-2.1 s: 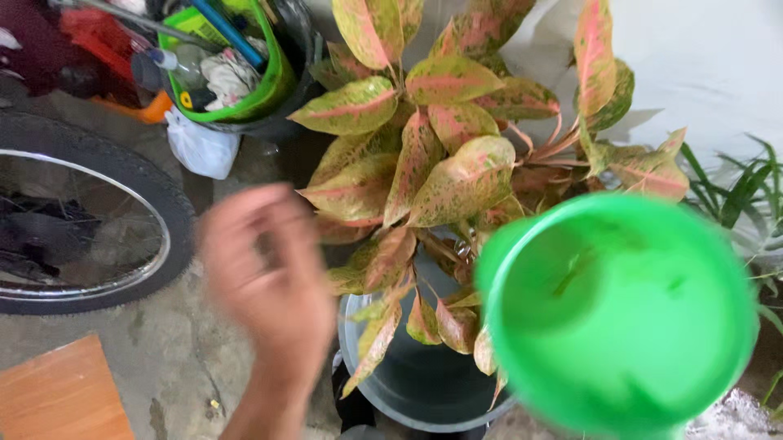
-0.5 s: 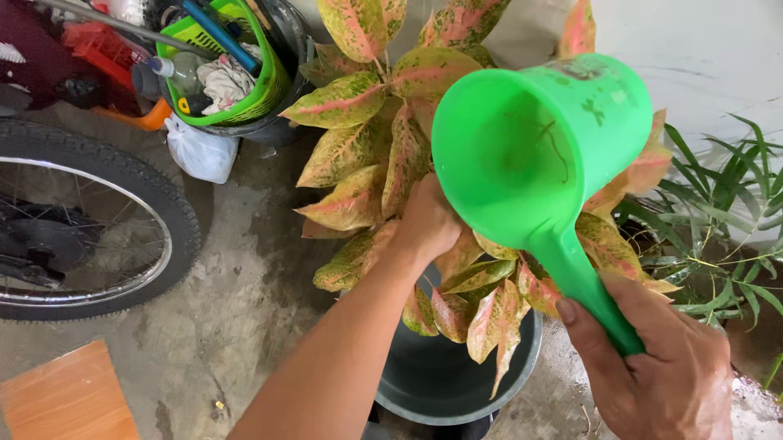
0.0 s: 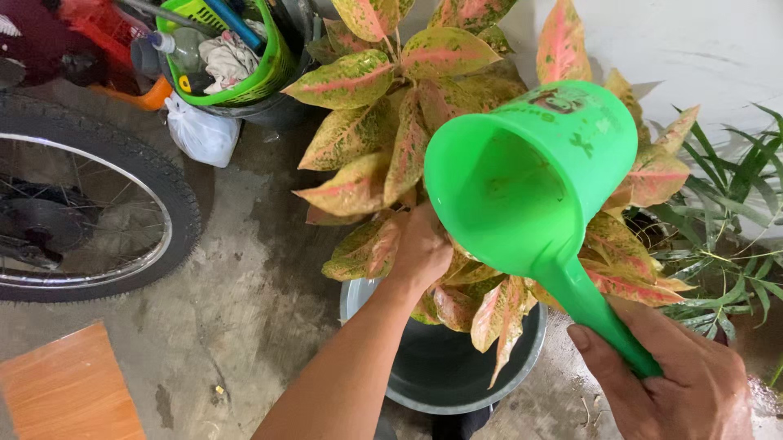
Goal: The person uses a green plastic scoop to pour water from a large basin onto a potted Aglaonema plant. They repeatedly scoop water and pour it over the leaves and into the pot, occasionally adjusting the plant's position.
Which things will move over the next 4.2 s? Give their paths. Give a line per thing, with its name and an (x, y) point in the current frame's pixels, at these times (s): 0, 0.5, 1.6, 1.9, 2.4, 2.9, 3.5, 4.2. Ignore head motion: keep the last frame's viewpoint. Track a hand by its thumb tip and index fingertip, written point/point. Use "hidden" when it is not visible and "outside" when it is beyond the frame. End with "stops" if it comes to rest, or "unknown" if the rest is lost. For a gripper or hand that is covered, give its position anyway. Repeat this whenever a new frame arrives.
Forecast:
green plastic scoop: (535, 189) (517, 216) (511, 238) (536, 213) (537, 222) (567, 222) (582, 209) (576, 238)
left hand: (462, 217)/(470, 214) (471, 240)/(472, 225) (469, 258)/(463, 253) (439, 249)/(452, 239) (469, 245)/(467, 228) (480, 241)/(482, 230) (465, 244)/(471, 231) (473, 281)/(478, 235)
right hand: (583, 338)/(601, 303) (581, 357)/(597, 316) (576, 372)/(585, 334) (580, 357)/(594, 322) (577, 355)/(591, 322) (581, 341)/(593, 323) (604, 346)/(617, 332) (597, 365)/(618, 340)

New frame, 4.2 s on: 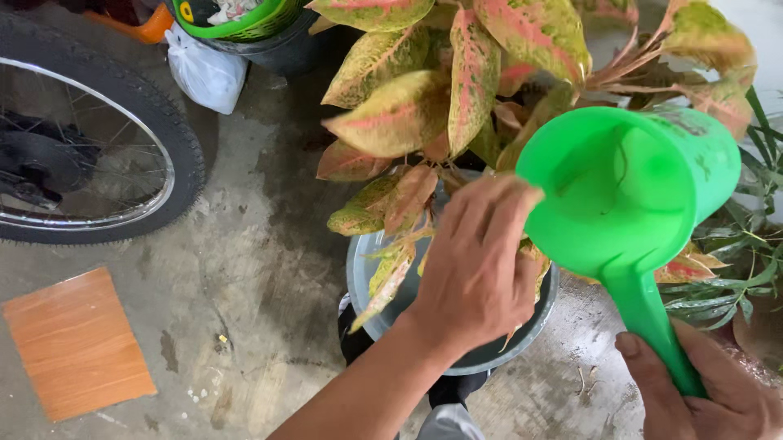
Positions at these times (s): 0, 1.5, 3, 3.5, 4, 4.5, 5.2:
green plastic scoop: (624, 202) (599, 227) (630, 304) (551, 346) (516, 339) (482, 306) (486, 252)
left hand: (511, 242)/(527, 187) (477, 241)/(475, 229) (471, 246)/(467, 255) (435, 329)/(416, 325) (420, 293)/(409, 285) (398, 290)/(401, 273) (428, 275)/(430, 266)
right hand: (634, 340)/(659, 316) (610, 368)/(622, 335) (595, 404)/(611, 397) (542, 431)/(556, 426) (509, 427)/(528, 419) (482, 346)/(488, 333) (488, 304)/(497, 298)

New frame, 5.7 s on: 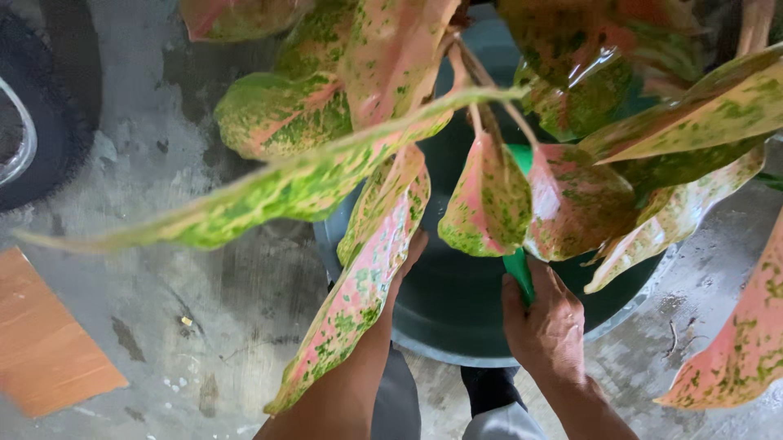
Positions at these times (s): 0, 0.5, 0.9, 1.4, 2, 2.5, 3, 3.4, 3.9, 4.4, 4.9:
green plastic scoop: (511, 196) (491, 196) (487, 197) (494, 234) (504, 256) (509, 224) (500, 219) (510, 215) (525, 179) (464, 170) (414, 203)
large gray plastic basin: (487, 208) (487, 208) (487, 208) (487, 208) (487, 208) (487, 208) (487, 208) (487, 208) (487, 208) (425, 237) (378, 279)
left hand: (416, 217)/(418, 200) (401, 202)/(400, 188) (389, 189)/(386, 176) (372, 186)/(375, 173) (466, 80)/(454, 61) (460, 105)/(450, 84) (451, 93)/(440, 68) (445, 97)/(435, 70) (350, 202)/(330, 186) (318, 270)/(312, 249) (254, 312)/(252, 292)
right hand: (511, 275)/(524, 255) (504, 273)/(517, 257) (502, 275)/(514, 261) (509, 306)/(524, 287) (515, 316)/(529, 298) (523, 294)/(536, 278) (519, 301)/(533, 287) (527, 301)/(539, 290) (536, 289)/(546, 268) (534, 264)/(538, 254) (504, 249)/(485, 219)

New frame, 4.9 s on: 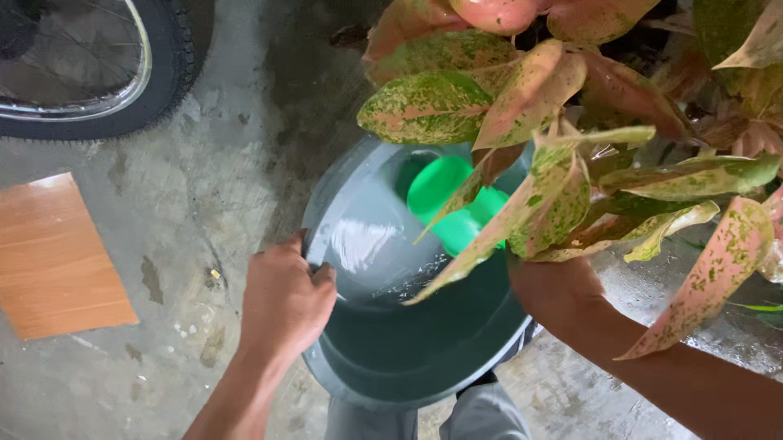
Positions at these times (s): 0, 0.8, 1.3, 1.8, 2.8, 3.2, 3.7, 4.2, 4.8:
green plastic scoop: (459, 208) (455, 342) (445, 303) (444, 306) (412, 302) (489, 229) (464, 262) (263, 401) (332, 280)
large gray plastic basin: (428, 263) (473, 276) (452, 262) (469, 257) (460, 223) (468, 256) (354, 319) (278, 290) (253, 244)
left hand: (326, 265)/(323, 248) (338, 265)/(336, 264) (310, 297)/(309, 283) (292, 304)/(292, 294) (304, 289)/(306, 272) (303, 256)/(306, 248) (109, 346)/(129, 333) outside outside
right hand: (530, 264)/(518, 235) (541, 398)/(522, 390) (510, 362)/(482, 374) (520, 383)/(509, 367) (484, 385)/(468, 363) (543, 362)/(526, 337) (528, 376)/(525, 350) outside (496, 416)/outside

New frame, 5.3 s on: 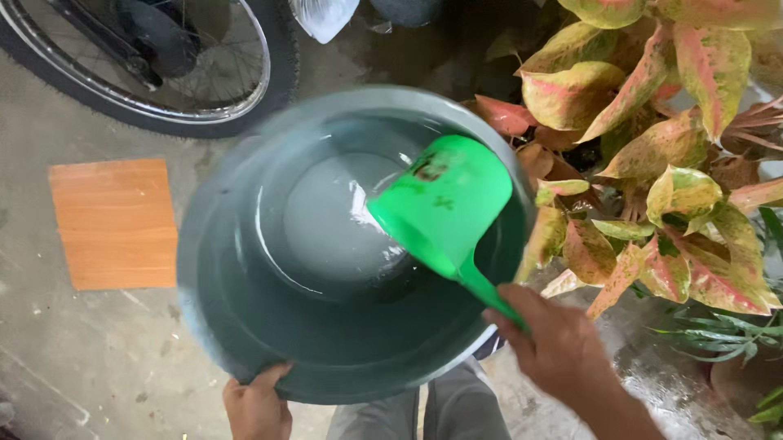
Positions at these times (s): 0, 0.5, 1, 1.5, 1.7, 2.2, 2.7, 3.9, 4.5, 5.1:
green plastic scoop: (443, 208) (403, 308) (432, 322) (715, 240) outside outside outside outside outside outside
large gray plastic basin: (357, 247) (409, 252) (409, 271) (432, 249) (459, 227) (477, 211) stops
left hand: (286, 364)/(276, 346) (298, 294)/(290, 292) (315, 309)/(314, 303) (356, 250)/(344, 251) (392, 206)/(367, 199) (568, 27)/(564, 18) (773, 44)/outside (707, 98)/(698, 77) outside/(762, 77) outside/(760, 81)
right hand: (491, 314)/(500, 294) (465, 367)/(456, 350) (502, 392)/(487, 387) (727, 414)/(701, 399) outside/(774, 394) outside/(778, 375) outside outside outside outside

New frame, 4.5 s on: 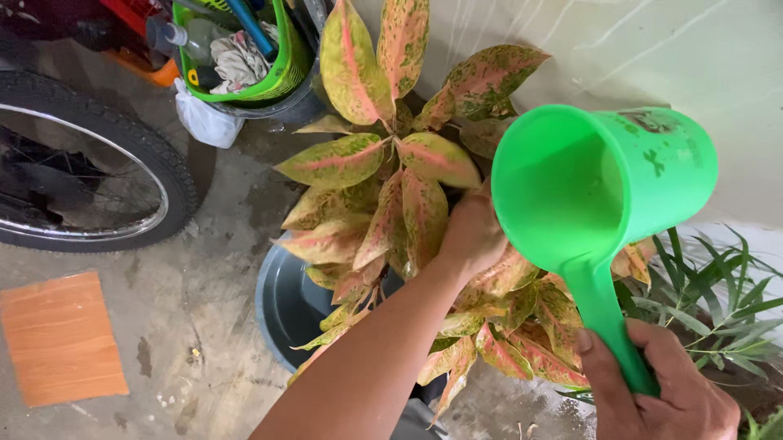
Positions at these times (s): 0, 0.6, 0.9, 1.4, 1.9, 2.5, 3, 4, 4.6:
green plastic scoop: (597, 196) (589, 220) (574, 222) (506, 266) (438, 309) (430, 304) (413, 313) (419, 296) (396, 297)
left hand: (522, 206)/(510, 185) (510, 214)/(502, 193) (497, 222)/(492, 194) (434, 277)/(437, 258) (384, 284)/(390, 276) (368, 295)/(354, 266) (349, 301)/(350, 292) (355, 268)/(356, 261) (362, 271)/(369, 259)
right hand: (587, 338)/(617, 331) (589, 357)/(619, 350) (574, 370)/(596, 359) (536, 407)/(552, 394) outside/(480, 428) (419, 426)/(440, 421) (408, 433)/(427, 426) (414, 415)/(431, 411) (390, 408)/(406, 404)

